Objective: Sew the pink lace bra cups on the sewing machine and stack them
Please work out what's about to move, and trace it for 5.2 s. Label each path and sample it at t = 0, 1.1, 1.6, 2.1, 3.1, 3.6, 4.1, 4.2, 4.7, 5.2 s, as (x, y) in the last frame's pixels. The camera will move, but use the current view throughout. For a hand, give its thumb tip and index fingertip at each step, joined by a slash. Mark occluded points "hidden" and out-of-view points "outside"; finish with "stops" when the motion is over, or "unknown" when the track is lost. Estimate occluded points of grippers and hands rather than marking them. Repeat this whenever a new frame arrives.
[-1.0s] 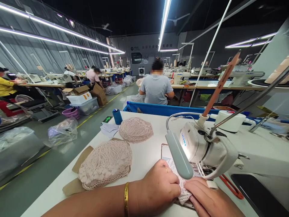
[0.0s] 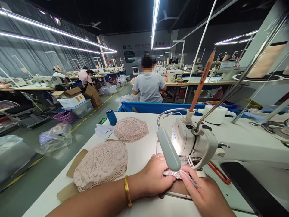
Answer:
pink lace bra cup: (177, 172) (177, 172) (179, 172) (178, 172) (175, 176) (174, 172) (174, 175) (174, 175) (172, 168) (170, 162)
left hand: (173, 178)/(168, 176) (170, 171)/(173, 171) (173, 181)/(174, 178) unknown
right hand: (182, 174)/(175, 169) (180, 175)/(178, 172) (182, 174)/(179, 174) (182, 175)/(176, 171) unknown

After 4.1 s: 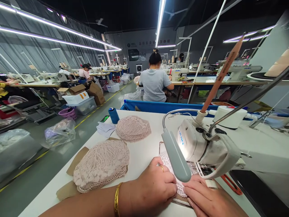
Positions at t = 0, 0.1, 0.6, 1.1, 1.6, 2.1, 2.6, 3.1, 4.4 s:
pink lace bra cup: (178, 180) (178, 180) (176, 172) (173, 165) (170, 159) (179, 189) (180, 201) (180, 195) (178, 185)
left hand: (175, 191)/(168, 195) (175, 190)/(168, 193) (174, 185)/(170, 187) (173, 177)/(168, 181) (173, 175)/(170, 176) (182, 207)/(166, 189) (178, 192)/(175, 187) (177, 191)/(173, 186) (172, 184)/(170, 183)
right hand: (194, 194)/(186, 197) (194, 194)/(185, 194) (191, 193)/(181, 187) (190, 187)/(180, 175) (191, 182)/(183, 169) (191, 193)/(176, 183) (201, 196)/(184, 188) (198, 196)/(181, 187) (197, 192)/(180, 181)

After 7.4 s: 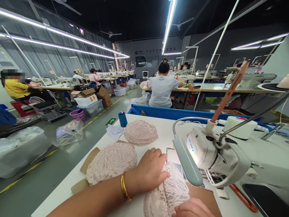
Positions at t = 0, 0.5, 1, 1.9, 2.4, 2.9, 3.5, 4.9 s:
pink lace bra cup: (168, 193) (182, 207) (186, 211) (188, 215) (190, 216) outside (190, 208) (194, 195)
left hand: (165, 170)/(163, 166) (181, 186)/(178, 191) (183, 190)/(180, 196) (187, 194)/(185, 197) outside (187, 196)/(179, 202) (189, 199)/(184, 196) (177, 191)/(186, 187)

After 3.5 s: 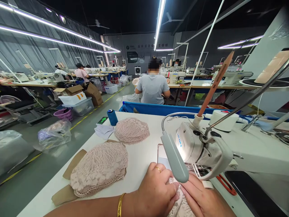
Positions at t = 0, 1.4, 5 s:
pink lace bra cup: (180, 202) (183, 189) (167, 174)
left hand: (179, 193)/(174, 191) (167, 186)/(176, 181) (165, 183)/(163, 182)

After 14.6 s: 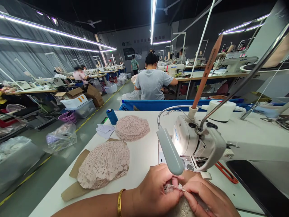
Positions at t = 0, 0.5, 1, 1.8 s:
pink lace bra cup: (180, 200) (181, 201) (180, 198) (179, 193)
left hand: (179, 193)/(183, 184) (185, 190)/(185, 194) (183, 189)/(179, 192) (178, 181)/(174, 180)

